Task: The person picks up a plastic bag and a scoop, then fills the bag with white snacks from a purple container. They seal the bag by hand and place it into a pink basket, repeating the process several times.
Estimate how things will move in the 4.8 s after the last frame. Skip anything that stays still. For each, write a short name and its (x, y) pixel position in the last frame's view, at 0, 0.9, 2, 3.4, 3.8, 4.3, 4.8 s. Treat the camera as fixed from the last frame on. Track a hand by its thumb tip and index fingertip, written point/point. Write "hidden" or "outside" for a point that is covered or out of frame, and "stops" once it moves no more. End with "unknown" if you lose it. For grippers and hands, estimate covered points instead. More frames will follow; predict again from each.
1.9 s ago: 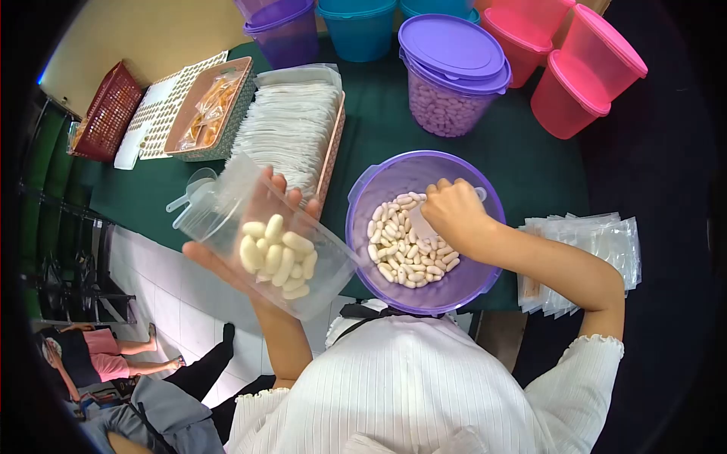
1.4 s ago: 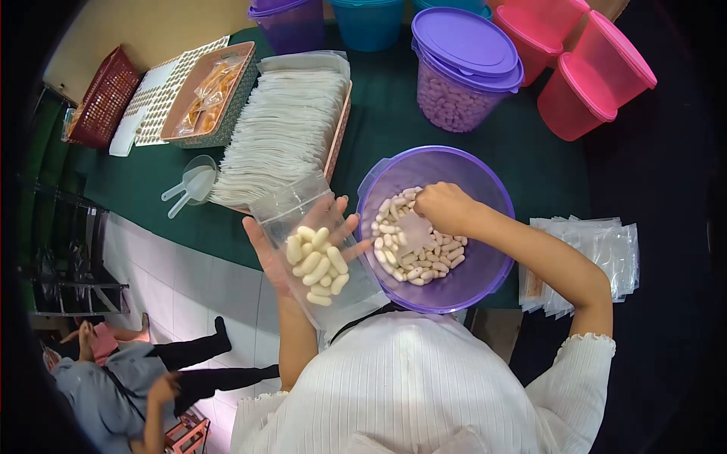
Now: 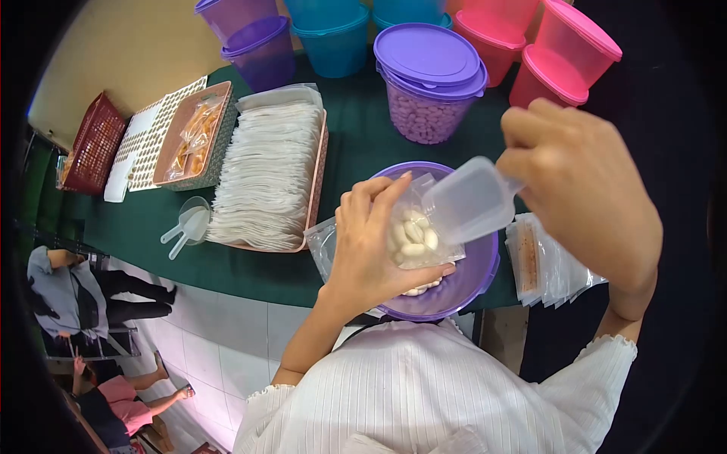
clear plastic scoop: (471, 200) hidden hidden (416, 254) stops
clear zip bag for white snacks: (398, 236) (425, 222) (418, 264) (349, 362) (312, 377) (212, 317) (197, 197)
left hand: (441, 267)/(408, 180) (421, 208)/(396, 161) (430, 216)/(425, 204) (306, 343)/(313, 337) (277, 377)/(284, 368) (183, 306)/(190, 296) (157, 161)/(163, 150)
right hand: (530, 178)/(525, 171) (470, 183)/(456, 186) (439, 213)/(429, 203) (372, 338)/(367, 341) (302, 365)/(303, 362) (199, 293)/(198, 289) (180, 191)/(188, 177)

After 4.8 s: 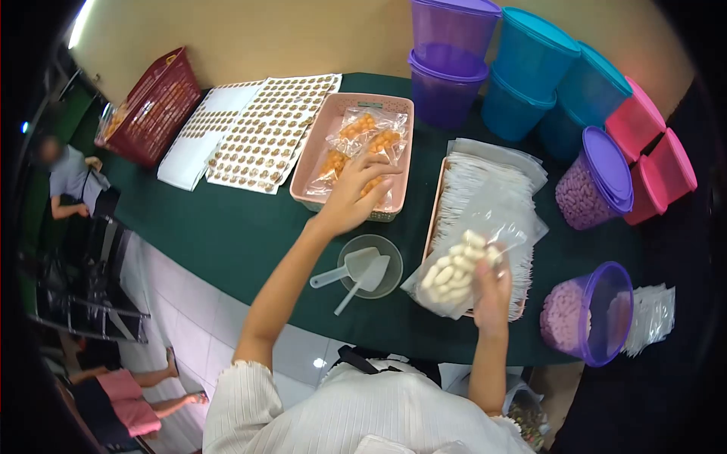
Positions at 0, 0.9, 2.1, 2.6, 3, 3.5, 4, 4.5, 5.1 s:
clear zip bag for white snacks: (466, 261) (346, 168) (349, 239) (365, 161) (382, 171) stops
clear zip bag for white snacks: hidden hidden hidden hidden hidden hidden hidden (512, 308) (592, 331)
clear bags of orange snacks: (361, 150) (366, 130) stops
left hand: (387, 186)/(397, 172) (353, 152)/(362, 129) (346, 237)/(348, 225) (364, 153)/(365, 154) (433, 195)/(414, 162) (496, 321)/(489, 316) (495, 326)/(495, 320) (503, 301)/(509, 296) (599, 327)/(618, 315)
right hand: (480, 259)/(478, 239) (356, 176)/(348, 162) (349, 221)/(349, 216) (463, 265)/(458, 249) (508, 336)/(511, 330) (522, 363)/(524, 354) (543, 373)/(543, 363) (543, 373)/(542, 362) (589, 349)/(588, 345)

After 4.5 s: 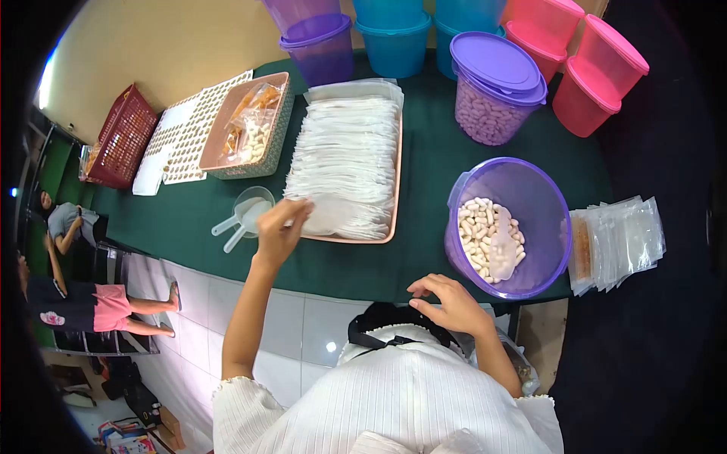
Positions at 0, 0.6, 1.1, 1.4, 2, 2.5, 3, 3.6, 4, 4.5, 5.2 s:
clear plastic scoop: (502, 247) (502, 247) (502, 247) (502, 247) (502, 247) (502, 247) (502, 247) (502, 247) (499, 252) (489, 196) (510, 235)
clear zip bag for white snacks: (321, 216) (401, 227) (469, 218) (510, 197) (515, 255) (532, 243) (533, 244) (489, 290) (457, 290) (472, 280) (468, 287)
left hand: (308, 209)/(308, 201) (400, 217)/(407, 191) (457, 276)/(463, 254) (495, 266)/(500, 254) (468, 238)/(442, 202) (473, 234)/(467, 229) (468, 254)/(459, 253) (509, 311)/(485, 253) (481, 324)/(452, 249) (484, 317)/(477, 248) (503, 329)/(444, 196)
right hand: (415, 302)/(416, 289) (436, 262)/(434, 255) (464, 270)/(475, 273) (504, 247)/(515, 230) (554, 282)/(543, 275) (566, 260)/(558, 252) (569, 229)/(564, 211) (506, 217)/(493, 208) (503, 232)/(489, 225) (498, 200)/(497, 195) (523, 218)/(528, 228)

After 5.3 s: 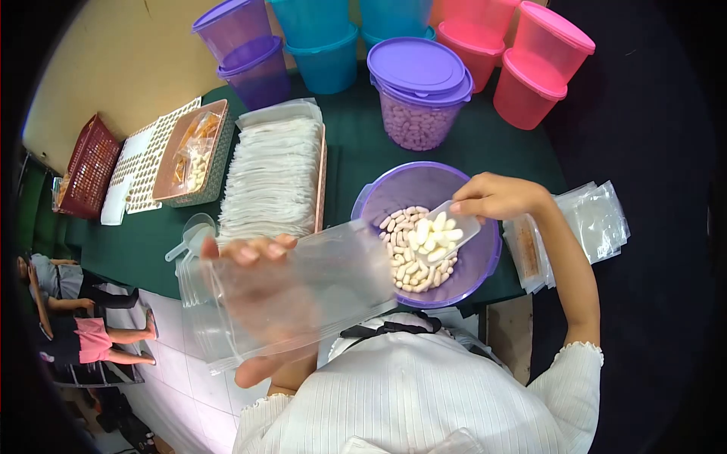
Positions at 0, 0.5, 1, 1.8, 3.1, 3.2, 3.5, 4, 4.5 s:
clear plastic scoop: (443, 232) (470, 189) (428, 215) (394, 229) (484, 173) (482, 177) (476, 189) (472, 187) (486, 169)
clear zip bag for white snacks: (290, 295) (425, 225) (415, 228) (376, 301) (423, 219) (430, 218) (441, 223) (433, 224) (404, 254)
left hand: (250, 337)/(218, 231) (448, 254)/(406, 191) (444, 252)/(406, 199) (397, 330)/(374, 263) (457, 242)/(396, 193) (457, 242)/(404, 191) (464, 249)/(420, 191) (459, 248)/(412, 189) (348, 189)/(411, 187)
right hand: (454, 209)/(465, 220) (490, 166)/(504, 179) (469, 209)/(469, 208) (400, 221)/(394, 214) (515, 160)/(516, 170) (514, 163)/(516, 172) (510, 177)/(519, 176) (505, 179)/(511, 185) (517, 160)/(529, 172)

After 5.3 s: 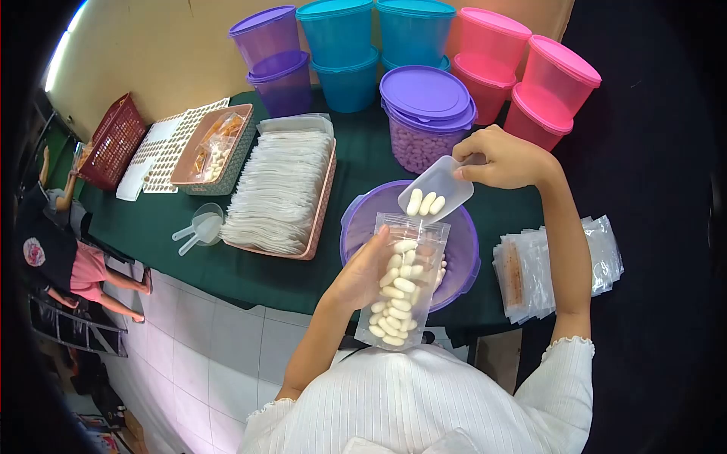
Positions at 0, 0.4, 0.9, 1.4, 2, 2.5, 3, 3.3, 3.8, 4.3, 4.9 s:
clear plastic scoop: (436, 191) (437, 225) (406, 239) stops
clear zip bag for white snacks: (401, 284) (397, 284) (413, 283) (371, 312) (224, 334) (188, 318) (166, 257) (157, 236) (143, 227) (137, 224) (148, 201)
left hand: (381, 223)/(419, 238) (362, 237)/(387, 235) (401, 243)/(404, 239) (366, 283)/(365, 275) (206, 313)/(223, 311) (182, 299)/(189, 297) (160, 243)/(165, 241) (150, 223)/(162, 224) (139, 211)/(147, 209) (135, 205)/(145, 208) (147, 206)/(158, 198)
right hand: (462, 175)/(472, 171) (450, 218)/(451, 212) (428, 239)/(416, 234) (372, 275)/(372, 269) (232, 309)/(232, 307) (191, 299)/(189, 296) (175, 240)/(175, 238) (171, 218)/(170, 219) (150, 217)/(152, 216) (145, 205)/(148, 209) (144, 215)/(157, 207)

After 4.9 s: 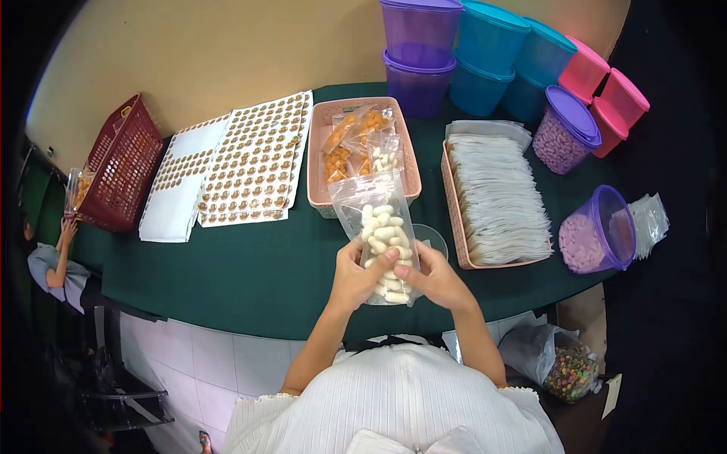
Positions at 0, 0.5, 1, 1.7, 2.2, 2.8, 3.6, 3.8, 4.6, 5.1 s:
clear zip bag for white snacks: (381, 241) (346, 151) (364, 165) stops
clear zip bag for white snacks: hidden hidden hidden hidden (542, 251) (630, 248) (642, 207) (637, 212) stops
left hand: (395, 251)/(390, 231) (350, 160)/(350, 154) (353, 167)/(344, 158) (543, 265)/(547, 258) (537, 256)/(538, 253) (627, 236)/(628, 227) (643, 234)/(643, 229) (638, 233)/(639, 232) (637, 208)/(636, 196) (628, 213)/(626, 196)
right hand: (397, 267)/(393, 246) (426, 280)/(425, 262) (505, 319)/(503, 311) (574, 342)/(571, 333) (590, 323)/(587, 314) (647, 253)/(642, 243) (646, 232)/(648, 232) (642, 230)/(645, 229) (640, 218)/(638, 208) (637, 223)/(637, 213)

